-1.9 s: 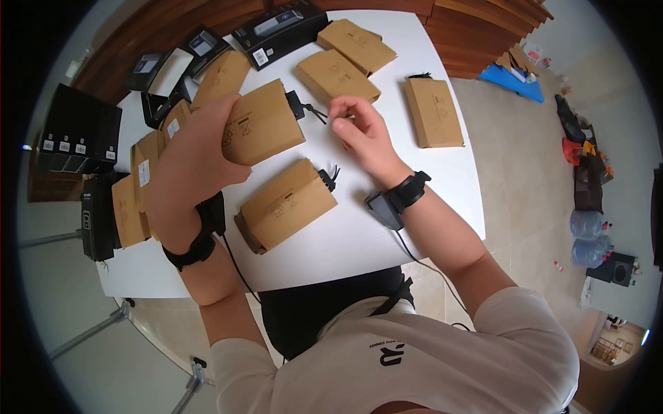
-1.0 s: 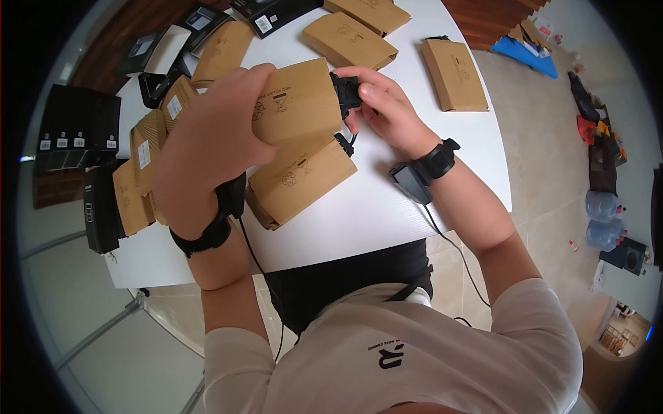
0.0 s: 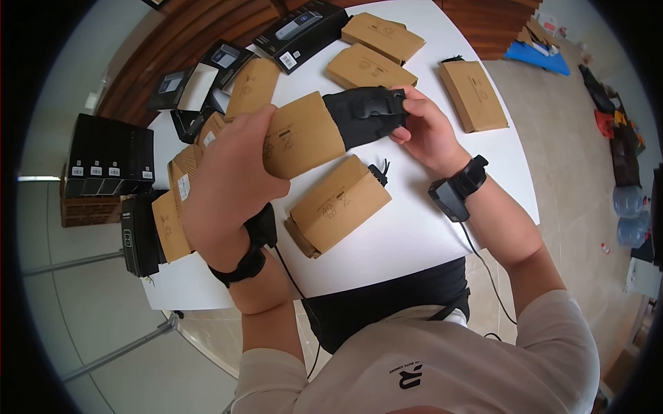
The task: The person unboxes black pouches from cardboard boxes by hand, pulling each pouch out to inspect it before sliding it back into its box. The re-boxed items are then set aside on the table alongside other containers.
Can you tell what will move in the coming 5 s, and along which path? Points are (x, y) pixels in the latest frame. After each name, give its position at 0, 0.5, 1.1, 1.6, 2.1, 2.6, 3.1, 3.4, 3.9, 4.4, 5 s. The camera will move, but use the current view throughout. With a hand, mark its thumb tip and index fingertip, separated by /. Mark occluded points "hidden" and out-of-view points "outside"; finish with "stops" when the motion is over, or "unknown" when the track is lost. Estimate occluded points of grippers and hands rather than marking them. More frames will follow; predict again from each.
brown cardboard box: (301, 135) (351, 146) (307, 130) (309, 140) (334, 155) stops
black pouch with drawstring: (363, 115) (353, 115) (340, 114) (340, 120) stops
brown cardboard box: (370, 69) (370, 69) (370, 69) (369, 78) (359, 85) (344, 120) (351, 120) (348, 129) (343, 134) (310, 125) (287, 119)
black pouch: hidden hidden hidden hidden hidden hidden hidden hidden hidden (377, 107) (404, 79)
left hand: (275, 178)/(273, 113) (322, 181)/(326, 122) (284, 172)/(278, 107) (293, 169)/(280, 105) (311, 151)/(297, 78) (319, 146)/(322, 85) (322, 145)/(332, 87) (317, 152)/(326, 91) (312, 159)/(321, 96) (280, 154)/(284, 97) (266, 162)/(256, 95)
right hand: (410, 101)/(390, 99) (372, 138)/(357, 131) (401, 91)/(394, 101) (402, 93)/(397, 87) (403, 98)/(406, 92) (396, 110)/(398, 108) (386, 109)/(372, 95) (382, 119)/(372, 91) (376, 134)/(365, 100) (400, 113)/(384, 91) (430, 81)/(415, 84)

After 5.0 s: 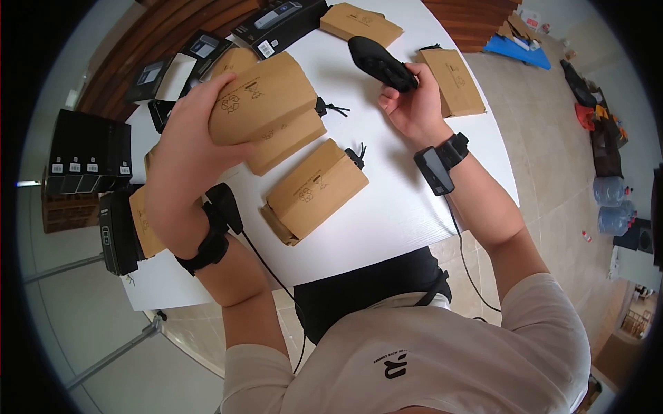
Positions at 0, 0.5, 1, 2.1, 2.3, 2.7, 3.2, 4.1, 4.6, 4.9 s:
brown cardboard box: (288, 141) hidden hidden (291, 121) (294, 119) (323, 110) (306, 111) (299, 122) (308, 114) (306, 115)
black pouch with drawstring: (321, 107) hidden hidden (313, 105) (320, 102) (351, 99) (345, 99) (363, 93) (364, 97) (354, 101)
brown cardboard box: (264, 97) (321, 106) (326, 106) (337, 73) (336, 65) stops
black pouch: (381, 64) (367, 88) hidden hidden hidden hidden hidden hidden hidden hidden
left hand: (242, 144)/(234, 78) (288, 144)/(294, 79) (296, 138)/(304, 80) (281, 149)/(273, 95) (281, 148)/(277, 91) (305, 135)/(313, 75) (285, 140)/(291, 76) (285, 153)/(283, 91) (292, 146)/(299, 88) (291, 141)/(295, 82)
right hand: (407, 66)/(392, 69) (372, 83)/(362, 73) (363, 85)/(354, 90) (374, 77)/(378, 67) (392, 66)/(400, 55) (360, 97)/(347, 92) (370, 84)/(354, 82) (396, 70)/(375, 62) (380, 86)/(353, 71) (371, 98)/(351, 84)

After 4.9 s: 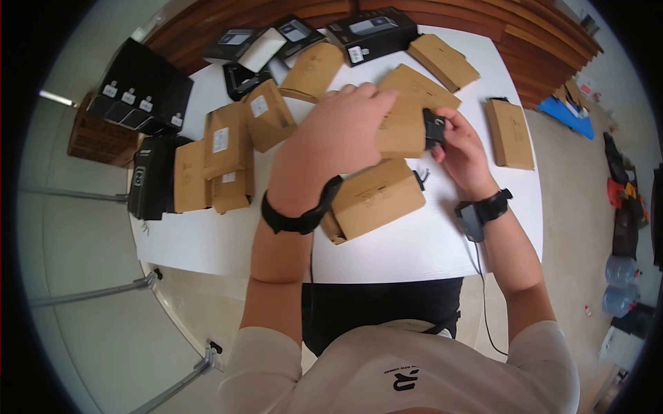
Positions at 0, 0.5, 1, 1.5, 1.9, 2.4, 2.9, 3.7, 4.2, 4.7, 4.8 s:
brown cardboard box: (398, 127) (410, 142) (352, 124) (376, 137) (367, 158) stops
black pouch with drawstring: (434, 128) (408, 129) (381, 132) (405, 143) stops
brown cardboard box: (416, 85) (416, 85) (416, 85) (418, 98) (415, 103) (408, 115) (409, 127) (407, 137) (405, 140) (398, 122) (394, 117)
left hand: (372, 146)/(391, 95) (379, 157)/(405, 108) (336, 151)/(338, 99) (371, 148)/(372, 93) (383, 124)/(403, 61) (377, 131)/(400, 79) (375, 149)/(394, 92) (367, 162)/(381, 102) (365, 162)/(379, 104) (363, 145)/(376, 89) (359, 142)/(371, 84)
right hand: (449, 131)/(434, 113) (423, 143)/(420, 130) (461, 108)/(459, 112) (448, 114)/(446, 120) (454, 117)/(448, 119) (443, 116)/(429, 112) (425, 144)/(423, 109) (421, 155)/(419, 113) (418, 159)/(420, 132) (436, 135)/(427, 111) (445, 128)/(435, 107)

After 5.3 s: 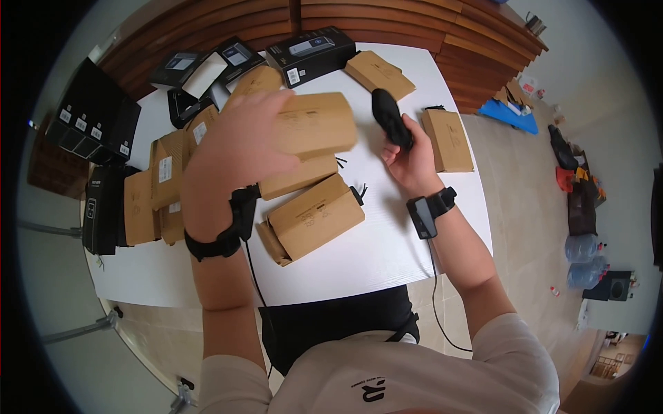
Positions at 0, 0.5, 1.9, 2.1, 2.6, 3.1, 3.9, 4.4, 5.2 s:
brown cardboard box: (312, 124) (323, 136) (346, 128) (344, 128) (348, 132) (356, 127) (363, 113) stops
black pouch: (392, 119) (380, 142) (375, 140) (375, 137) hidden hidden hidden hidden hidden
brown cardboard box: (313, 217) (313, 217) (313, 217) (313, 217) (313, 217) (313, 217) (357, 222) (365, 205) (333, 165)
black pouch with drawstring: (356, 196) (356, 196) (356, 196) (356, 196) (356, 196) (356, 196) (365, 205) (380, 189) (350, 154)
left hand: (282, 156)/(282, 93) (294, 164)/(303, 102) (312, 161)/(323, 101) (309, 160)/(323, 100) (316, 164)/(329, 104) (324, 169)/(327, 105) (334, 227)/(343, 196) (348, 215)/(369, 164) (316, 180)/(337, 126)
right hand: (403, 119)/(392, 123) (384, 128)/(381, 123) (380, 135)/(372, 124) (382, 135)/(374, 127) (382, 132)/(374, 129) (390, 123)/(380, 129) (382, 129)/(379, 138) (385, 131)/(382, 145) (365, 152)/(362, 159)

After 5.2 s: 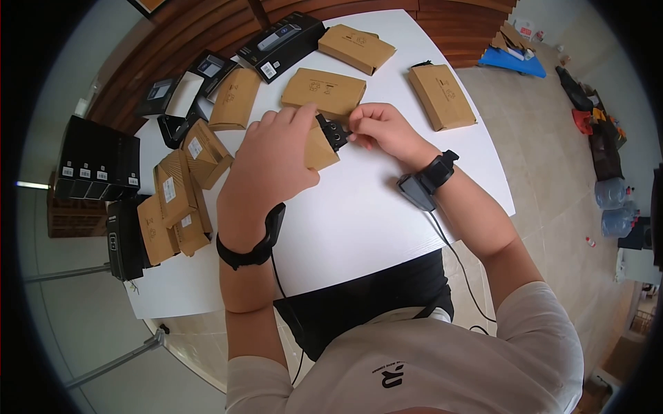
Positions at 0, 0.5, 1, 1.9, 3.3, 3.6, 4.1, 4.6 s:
brown cardboard box: (316, 148) (318, 147) (318, 147) (294, 133) (330, 144) (340, 152) (370, 182) (340, 196)
black pouch with drawstring: (333, 132) (336, 130) (344, 128) (338, 109) (346, 130) hidden hidden hidden
left hand: (301, 167)/(309, 109) (303, 165)/(311, 108) (306, 163)/(312, 107) (287, 154)/(287, 93) (323, 165)/(325, 106) (329, 170)/(336, 115) (357, 201)/(371, 138) (362, 215)/(383, 164)
right hand: (348, 126)/(348, 134) (345, 133)/(345, 139) (351, 110)/(339, 107) (378, 91)/(362, 87) (348, 134)/(343, 140) (349, 134)/(348, 148) (362, 103)/(357, 112) (355, 109)/(346, 104)

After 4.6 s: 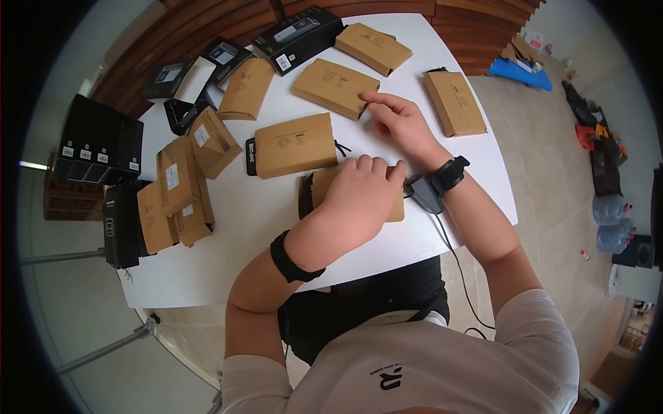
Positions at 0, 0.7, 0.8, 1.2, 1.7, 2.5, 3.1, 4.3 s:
brown cardboard box: (336, 88) (351, 95) (347, 109) (342, 121) (342, 130) (336, 134) (328, 137) (271, 114)
left hand: (371, 215)/(395, 165) (339, 150)/(347, 87) (334, 142)/(345, 81) (318, 156)/(325, 97) (319, 161)/(333, 102) (313, 170)/(325, 108) (308, 175)/(318, 111) (265, 148)/(260, 86)
right hand: (371, 109)/(362, 103) (385, 106)/(391, 94) (379, 113)/(383, 99) (375, 108)/(367, 106) (363, 128)/(350, 112) (360, 141)/(348, 118) (362, 140)/(349, 118) (405, 81)/(390, 98)

